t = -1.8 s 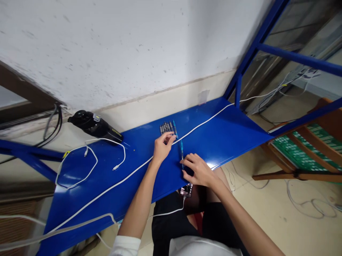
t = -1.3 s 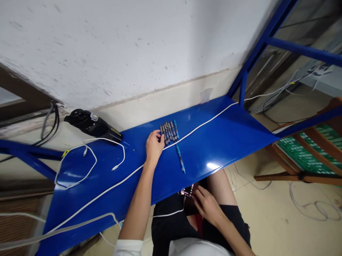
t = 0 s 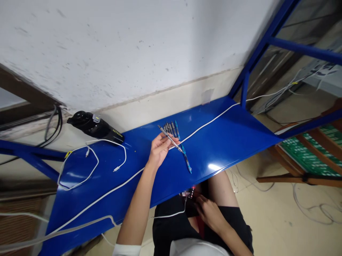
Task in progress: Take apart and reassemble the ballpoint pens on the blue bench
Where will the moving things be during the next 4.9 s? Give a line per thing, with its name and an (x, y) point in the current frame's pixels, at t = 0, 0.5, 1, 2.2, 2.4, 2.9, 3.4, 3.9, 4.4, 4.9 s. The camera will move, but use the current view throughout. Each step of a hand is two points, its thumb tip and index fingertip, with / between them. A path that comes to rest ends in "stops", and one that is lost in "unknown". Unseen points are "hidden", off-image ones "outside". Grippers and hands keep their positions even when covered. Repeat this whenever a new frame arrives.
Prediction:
gray ballpoint pen: (170, 139) (191, 151) (192, 150) (192, 152) (191, 151) (190, 153) (191, 149) (194, 150) (191, 149) (190, 147)
left hand: (171, 141)/(170, 136) (192, 152)/(189, 147) (191, 147)/(194, 140) (191, 147)/(187, 144) (191, 147)/(186, 144) (192, 147)/(187, 147) (191, 145)/(186, 146) (192, 146)/(186, 148) (189, 142)/(185, 144) (180, 137)/(180, 137)
right hand: (197, 203)/(195, 205) (199, 173)/(199, 167) (198, 156)/(191, 155) (196, 155)/(194, 156) (194, 156)/(192, 153) (194, 157)/(191, 156) (192, 151)/(190, 155) (194, 152)/(191, 155) (193, 153)/(190, 151) (194, 152)/(191, 151)

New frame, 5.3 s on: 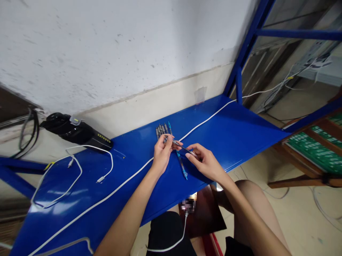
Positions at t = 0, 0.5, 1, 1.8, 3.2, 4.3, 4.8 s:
left hand: (172, 136)/(173, 139) (187, 147)/(185, 146) stops
right hand: (187, 154)/(187, 151) (189, 151)/(188, 155) (189, 152)/(189, 156) (189, 152)/(189, 158) (188, 153)/(191, 164) stops

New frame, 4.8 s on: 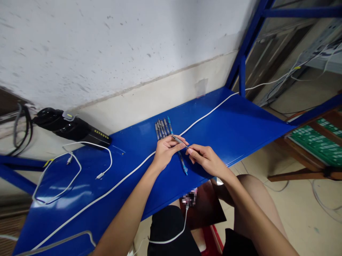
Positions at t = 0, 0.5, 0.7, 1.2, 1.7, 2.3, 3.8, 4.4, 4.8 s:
blue ballpoint pen: (183, 163) (183, 163) (183, 163) (183, 163) (183, 163) (175, 154) (175, 159) stops
gray ballpoint pen: (186, 146) (186, 145) (185, 144) (185, 144) (205, 125) (210, 116) (177, 147) (182, 144) (181, 143)
left hand: (187, 144)/(184, 140) (186, 143)/(184, 138) (186, 143)/(184, 138) (185, 143)/(184, 139) (193, 148)/(193, 157) (191, 149)/(192, 151) (172, 140)/(178, 138) (162, 135)/(158, 129) (159, 138)/(158, 132)
right hand: (188, 150)/(191, 160) (190, 147)/(187, 158) (189, 148)/(189, 155) (188, 152)/(185, 153) (228, 108)/(221, 121) (226, 97)/(222, 115) (181, 155)/(176, 153) (182, 140)/(185, 144) (180, 141)/(183, 145)

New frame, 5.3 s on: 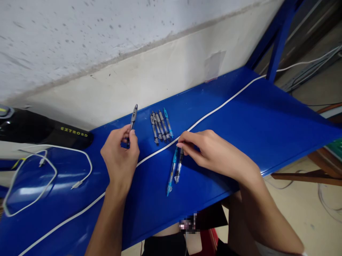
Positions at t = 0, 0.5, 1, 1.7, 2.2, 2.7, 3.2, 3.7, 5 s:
gray ballpoint pen: (132, 126) (167, 147) (173, 141) (171, 136) (170, 137) (169, 144) (173, 140) (170, 137) (168, 136)
left hand: (135, 132)/(136, 126) (175, 151)/(176, 151) (169, 141)/(173, 136) (158, 136)/(161, 129) (158, 137)/(157, 139) (163, 139)/(165, 144) (166, 141)/(163, 133) (157, 135)/(160, 141) (147, 135)/(153, 139)
right hand: (180, 145)/(180, 150) (180, 152)/(181, 148) (190, 144)/(182, 146) (186, 139)/(178, 141) (186, 139)/(177, 140) (178, 146)/(179, 148) (179, 143)/(178, 148) (182, 141)/(177, 141) (175, 140)/(176, 137)

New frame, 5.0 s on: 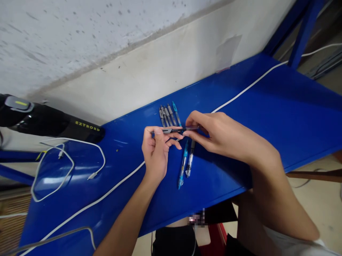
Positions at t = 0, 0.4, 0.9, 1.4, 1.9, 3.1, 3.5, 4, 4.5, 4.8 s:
left hand: (159, 127)/(164, 132) (159, 127)/(163, 132) (183, 135)/(171, 135) (184, 136)/(178, 133) (184, 138)/(178, 135) (181, 137)/(178, 134) (181, 137)/(178, 134) (180, 136)/(177, 131) (181, 137)/(178, 134) (182, 138)/(179, 135)
right hand: (187, 133)/(188, 130) (190, 130)/(191, 132) (190, 133)/(190, 135) (189, 136)/(189, 140) (189, 136)/(188, 141) (184, 136)/(188, 140) (183, 135)/(191, 142) (183, 135)/(187, 140) stops

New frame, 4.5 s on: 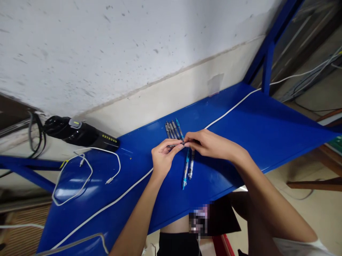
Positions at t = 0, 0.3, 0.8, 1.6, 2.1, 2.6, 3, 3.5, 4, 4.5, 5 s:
gray ballpoint pen: (182, 144) (182, 143) (184, 142) (182, 142) (183, 142) (190, 141) (214, 115) (221, 126) (221, 123) (221, 122) (193, 147)
left hand: (184, 145)/(181, 143) (184, 146)/(182, 143) (184, 145)/(181, 139) (184, 145)/(182, 140) (183, 145)/(183, 139) (184, 147)/(185, 142) (182, 145)/(182, 140) (171, 140)/(172, 135) (173, 141)/(171, 140) (165, 140)/(163, 134) (166, 137)/(165, 131)
right hand: (186, 146)/(187, 148) (187, 146)/(188, 147) (189, 143)/(187, 145) (188, 143)/(185, 145) (187, 143)/(187, 145) (187, 146)/(189, 146) (228, 94)/(222, 111) (240, 104)/(232, 125) (243, 100)/(231, 122) (241, 98)/(231, 122) (184, 153)/(190, 156)

